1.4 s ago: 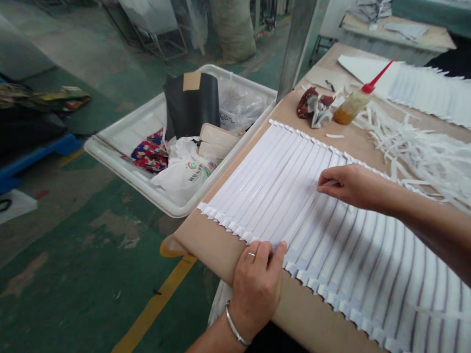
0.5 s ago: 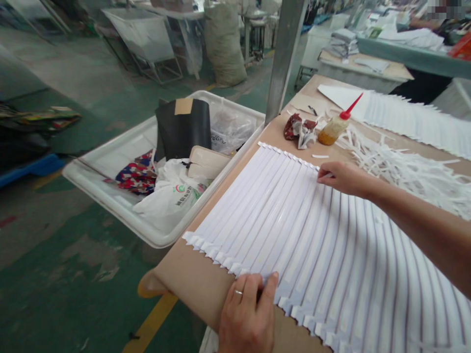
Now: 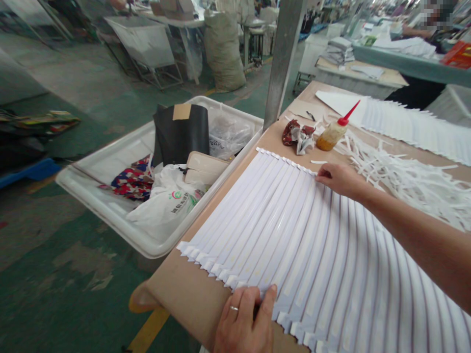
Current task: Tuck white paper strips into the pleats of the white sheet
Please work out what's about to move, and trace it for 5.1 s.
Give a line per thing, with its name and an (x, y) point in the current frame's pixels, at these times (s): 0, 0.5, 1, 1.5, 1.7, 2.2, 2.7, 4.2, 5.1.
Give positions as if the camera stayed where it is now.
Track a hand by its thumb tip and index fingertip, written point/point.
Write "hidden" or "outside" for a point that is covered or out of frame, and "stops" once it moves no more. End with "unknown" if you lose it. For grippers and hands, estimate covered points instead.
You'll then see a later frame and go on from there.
white paper strip: hidden hidden (390, 218) (362, 246) (354, 260) (336, 255) (323, 244) (296, 216) (292, 221)
left hand: (260, 305)/(275, 290) (258, 306)/(273, 290) (261, 312)/(273, 299) (295, 339)/(302, 307) (314, 342)/(322, 345) (261, 310)/(265, 318) (258, 317)/(266, 300) (255, 305)/(266, 286) (251, 305)/(264, 285)
right hand: (318, 179)/(320, 180) (344, 168)/(343, 169) (394, 222)/(380, 216) (361, 303)/(363, 311) (332, 346)/outside (280, 285)/(285, 287) (278, 267)/(284, 270) (307, 192)/(309, 194) (311, 176)/(313, 178)

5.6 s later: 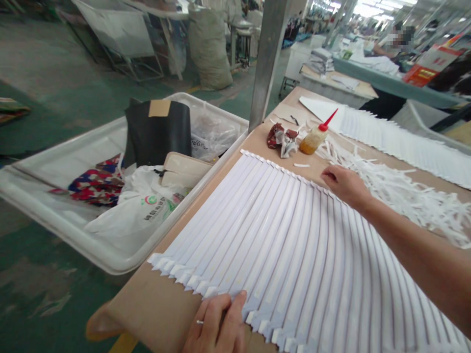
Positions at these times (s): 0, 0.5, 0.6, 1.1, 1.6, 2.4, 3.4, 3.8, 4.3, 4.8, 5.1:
white paper strip: hidden (375, 206) (383, 203) (347, 281) (309, 317) (268, 263) (265, 232) (265, 230) (264, 227) (268, 218) (267, 220)
right hand: (324, 177)/(322, 178) (372, 206)/(365, 206) (375, 202)/(371, 204) outside (270, 318)/(276, 331) (249, 268)/(258, 272) (269, 230)/(275, 233) (273, 227)/(276, 231) (270, 222)/(273, 224) (285, 188)/(288, 189) (287, 181)/(289, 183)

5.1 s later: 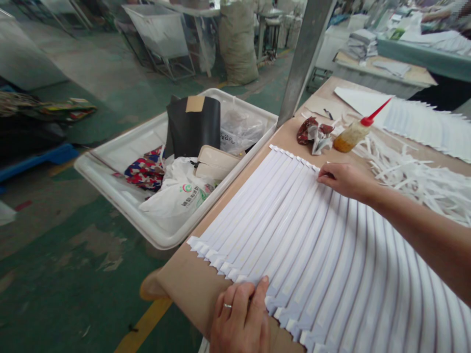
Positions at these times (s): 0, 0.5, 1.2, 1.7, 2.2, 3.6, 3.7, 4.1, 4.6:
white paper strip: hidden hidden hidden (386, 186) (394, 203) (290, 246) (289, 245) (287, 231) (287, 219)
right hand: (320, 179)/(321, 181) (320, 174)/(324, 176) (321, 174)/(322, 177) (384, 182)/(380, 185) (394, 209)/(395, 219) (277, 251)/(284, 253) (275, 250)/(283, 252) (286, 234)/(291, 235) (293, 211)/(299, 213)

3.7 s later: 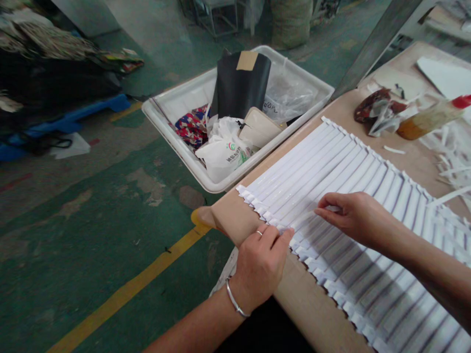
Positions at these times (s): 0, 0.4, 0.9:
white paper strip: (333, 208) (331, 197) (332, 187)
right hand: (316, 210)/(320, 215) (328, 200)/(330, 204) (337, 183)/(341, 186)

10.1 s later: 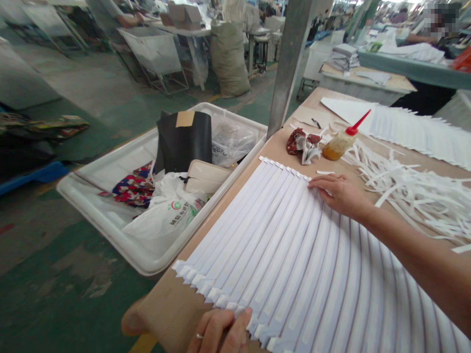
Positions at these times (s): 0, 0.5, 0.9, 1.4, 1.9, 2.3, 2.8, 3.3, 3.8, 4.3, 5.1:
white paper strip: hidden hidden hidden (383, 203) (405, 226) (382, 339) outside (271, 287) (266, 273) (272, 238) (274, 224)
right hand: (322, 191)/(308, 188) (323, 192)/(308, 187) (325, 194)/(309, 189) (392, 201)/(374, 197) (380, 254)/(363, 246) outside outside (253, 293)/(257, 296) (252, 282)/(257, 286) (276, 232)/(285, 234) (286, 203)/(289, 205)

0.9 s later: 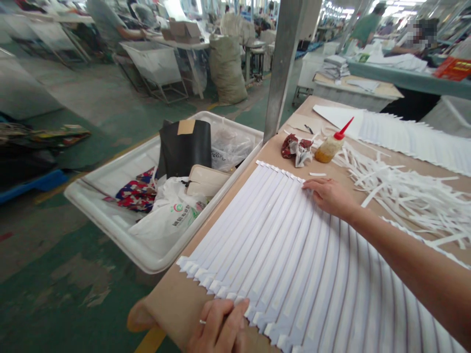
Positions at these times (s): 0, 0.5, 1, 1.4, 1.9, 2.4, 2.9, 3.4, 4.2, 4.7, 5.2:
white paper strip: hidden (369, 200) (382, 217) (359, 311) (326, 342) (266, 275) (262, 264) (267, 233) (269, 221) stops
right hand: (316, 193)/(303, 189) (377, 198)/(362, 195) (362, 243)/(348, 238) outside outside (251, 283)/(255, 286) (250, 273)/(254, 277) (271, 228)/(279, 230) (281, 203)/(283, 204) (293, 179)/(296, 180) (292, 180)/(294, 182)

